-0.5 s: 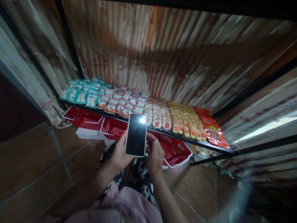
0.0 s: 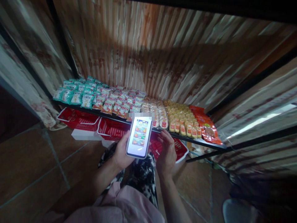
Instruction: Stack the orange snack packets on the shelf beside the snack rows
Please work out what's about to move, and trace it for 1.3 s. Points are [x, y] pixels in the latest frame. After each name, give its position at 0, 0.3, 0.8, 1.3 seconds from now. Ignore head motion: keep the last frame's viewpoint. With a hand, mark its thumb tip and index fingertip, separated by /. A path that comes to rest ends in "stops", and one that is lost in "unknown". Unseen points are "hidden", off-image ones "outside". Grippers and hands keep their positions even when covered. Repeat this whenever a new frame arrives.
smartphone: [140, 136] [145, 136] stops
left hand: [130, 130]/[143, 130] [135, 130]/[148, 130] [137, 130]/[149, 130] [135, 131]/[148, 132]

